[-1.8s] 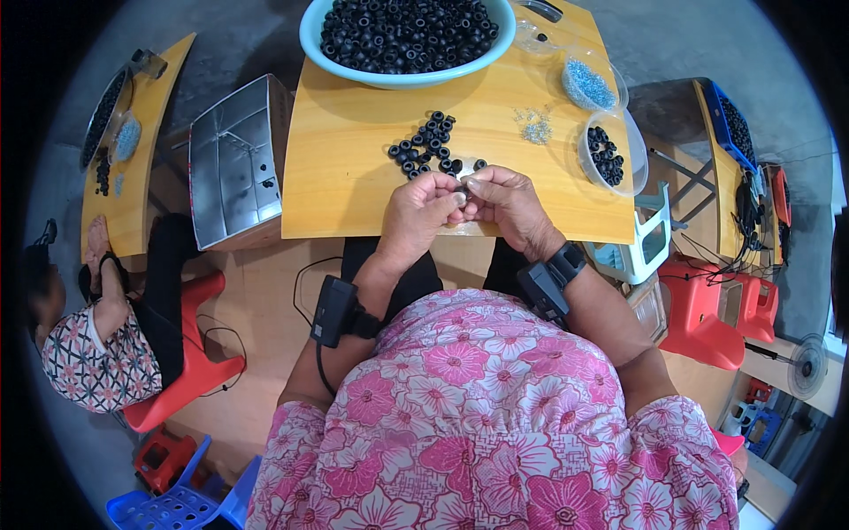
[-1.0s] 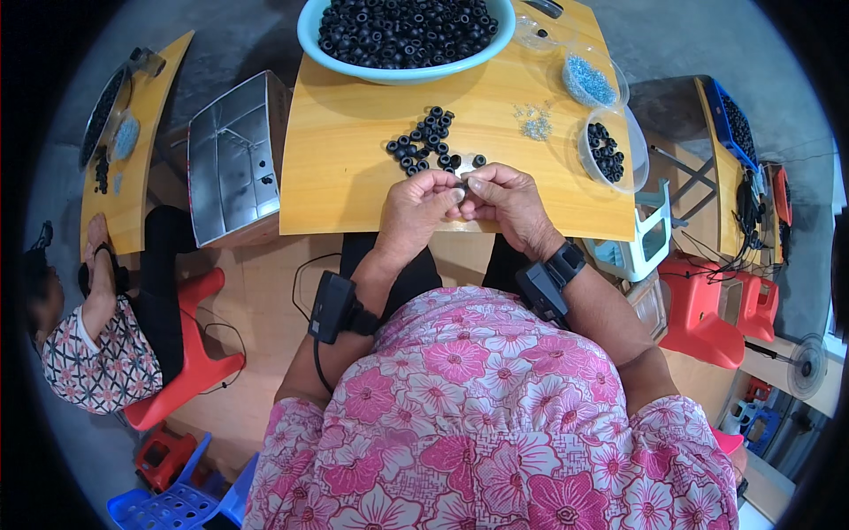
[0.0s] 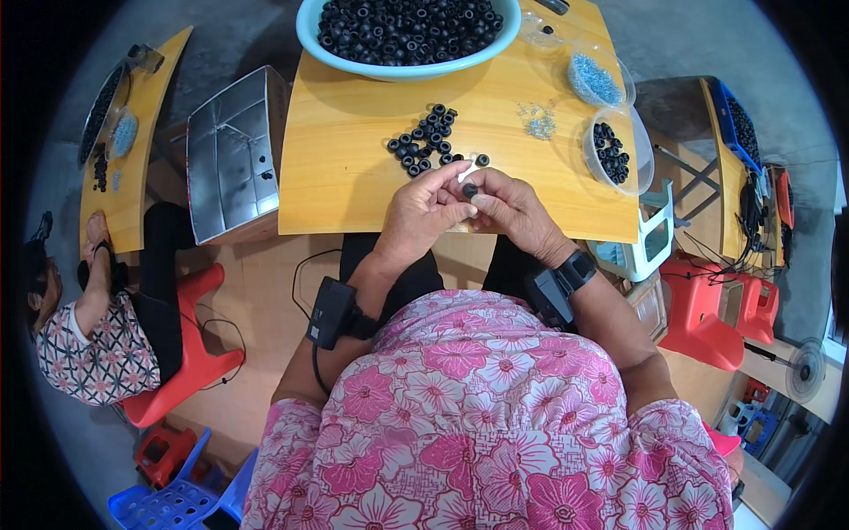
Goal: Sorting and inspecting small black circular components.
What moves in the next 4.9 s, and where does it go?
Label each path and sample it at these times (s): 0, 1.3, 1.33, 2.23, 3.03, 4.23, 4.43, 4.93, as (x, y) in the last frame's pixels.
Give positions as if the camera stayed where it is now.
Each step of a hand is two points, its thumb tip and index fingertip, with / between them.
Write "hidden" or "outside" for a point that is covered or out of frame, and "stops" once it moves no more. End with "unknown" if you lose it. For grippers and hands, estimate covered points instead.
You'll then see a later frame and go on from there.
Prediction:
left hand: (470, 206)/(473, 176) (473, 205)/(472, 179) (473, 204)/(471, 179) (471, 201)/(473, 179) (464, 192)/(466, 178) stops
right hand: (472, 198)/(464, 198) (468, 196)/(463, 183) (468, 197)/(463, 183) (469, 195)/(462, 182) (484, 171)/(474, 197) (474, 179)/(466, 174) stops

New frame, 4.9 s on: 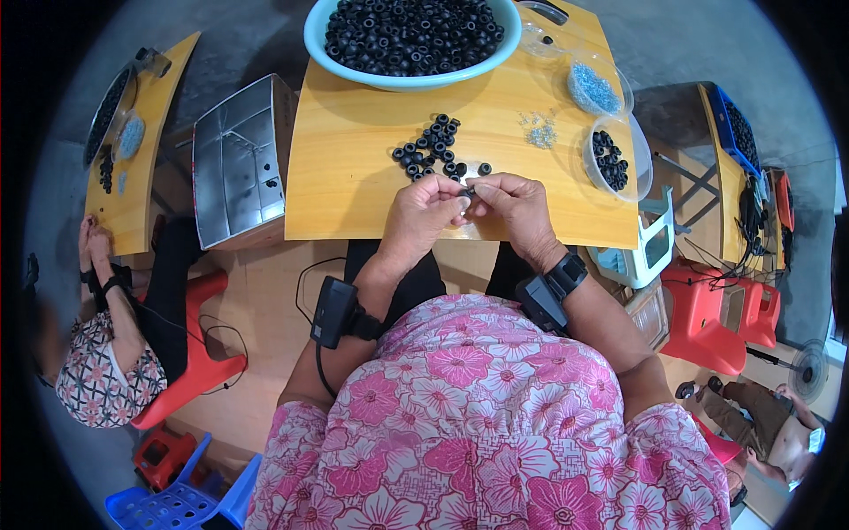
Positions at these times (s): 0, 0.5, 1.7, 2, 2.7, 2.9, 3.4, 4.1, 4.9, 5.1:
small black plastic ring: (467, 193) (467, 197) (476, 210) (483, 211) (478, 201) stops
left hand: (464, 200)/(464, 195) (464, 204)/(464, 199) (469, 220)/(471, 204) (483, 225)/(489, 202) (481, 221)/(484, 184) (481, 219)/(483, 180) (479, 211)/(480, 199) stops
right hand: (479, 188)/(468, 187) (478, 192)/(470, 194) (485, 213)/(474, 222) (488, 221)/(485, 215) (478, 215)/(479, 192) (479, 208)/(480, 193) (498, 190)/(486, 214) (492, 190)/(481, 211) stops

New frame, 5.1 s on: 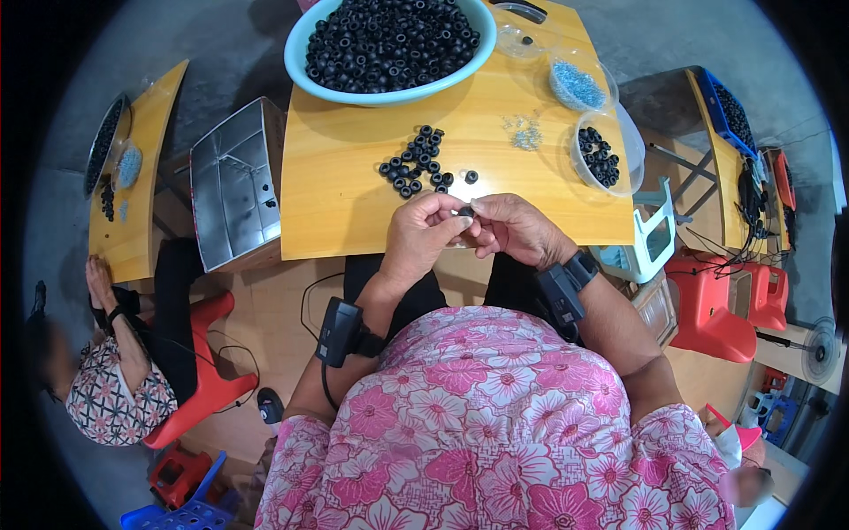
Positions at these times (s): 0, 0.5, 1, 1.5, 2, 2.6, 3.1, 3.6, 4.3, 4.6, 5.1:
left hand: (466, 219)/(465, 211) (466, 223)/(469, 194) (469, 225)/(471, 201) (468, 222)/(473, 200) (468, 221)/(475, 201) (466, 220)/(467, 215) (461, 215)/(461, 210) (458, 214)/(459, 207) (457, 218)/(458, 208) (455, 216)/(456, 208) (460, 223)/(462, 211)
right hand: (477, 200)/(469, 220) (465, 218)/(464, 211) (462, 222)/(464, 208) (462, 219)/(463, 207) (466, 207)/(461, 211) (477, 201)/(469, 206) (469, 203)/(463, 204) (468, 204)/(461, 202) (468, 206)/(459, 206) (467, 202)/(458, 204) (470, 207)/(459, 224)

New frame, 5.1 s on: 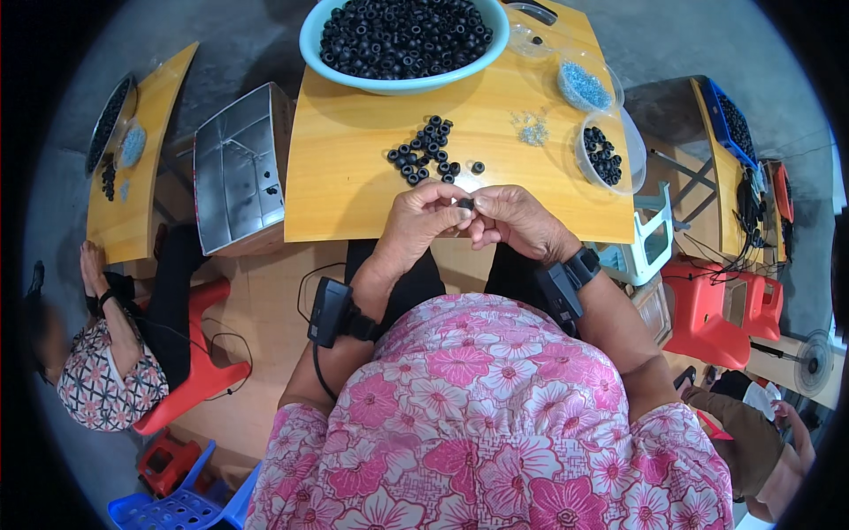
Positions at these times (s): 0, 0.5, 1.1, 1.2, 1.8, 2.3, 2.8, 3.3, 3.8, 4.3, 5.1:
small black plastic ring: (466, 204) (468, 209) (469, 205) (467, 204) (468, 205) (466, 202) (467, 201) (475, 218) (479, 253) stops
left hand: (466, 213)/(468, 201) (469, 218)/(470, 205) (472, 227)/(476, 192) (473, 224)/(476, 191) (475, 217)/(480, 195) (471, 214)/(479, 194) (475, 211)/(478, 190) (475, 227)/(475, 213) (476, 260)/(475, 254) (474, 267)/(476, 262) (474, 266)/(473, 262)
right hand: (477, 197)/(464, 214) (475, 208)/(468, 219) (469, 215)/(465, 195) (468, 216)/(465, 196) (468, 216)/(464, 198) (468, 212)/(463, 195) (466, 212)/(463, 194) (486, 205)/(475, 227) (484, 241)/(471, 246) (484, 249)/(473, 254) (484, 250)/(475, 250)

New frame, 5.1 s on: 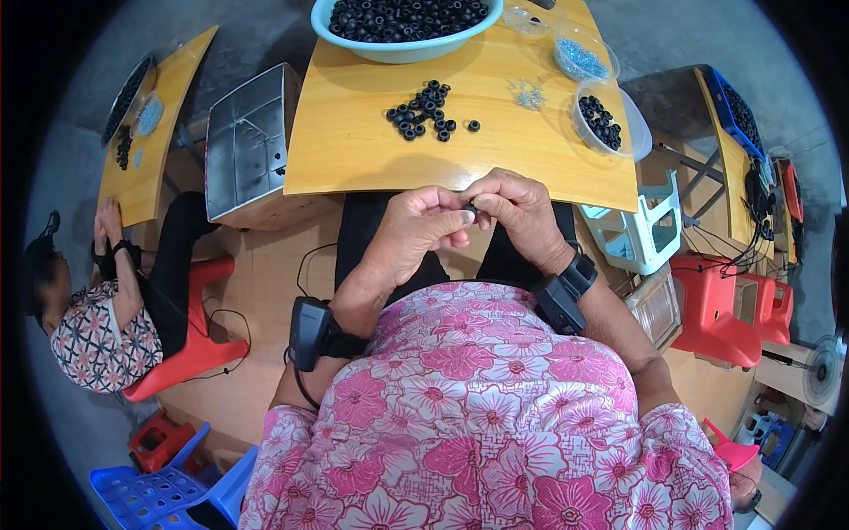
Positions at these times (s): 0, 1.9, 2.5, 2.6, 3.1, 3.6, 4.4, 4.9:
small black plastic ring: (470, 209) (470, 199) (468, 208) (469, 210) (473, 207) (474, 213) (475, 202) (479, 177)
left hand: (467, 216)/(466, 214) (466, 211)/(465, 205) (465, 219)/(467, 207) (466, 220)/(468, 206) (469, 217)/(470, 202) (468, 221)/(473, 207) (482, 225)/(480, 175) (482, 197)/(484, 156)
right hand: (476, 200)/(467, 200) (479, 191)/(462, 191) (480, 200)/(465, 197) (481, 200)/(465, 198) (486, 199)/(471, 214) (485, 204)/(473, 218) (479, 218)/(472, 195) (480, 193)/(475, 170)

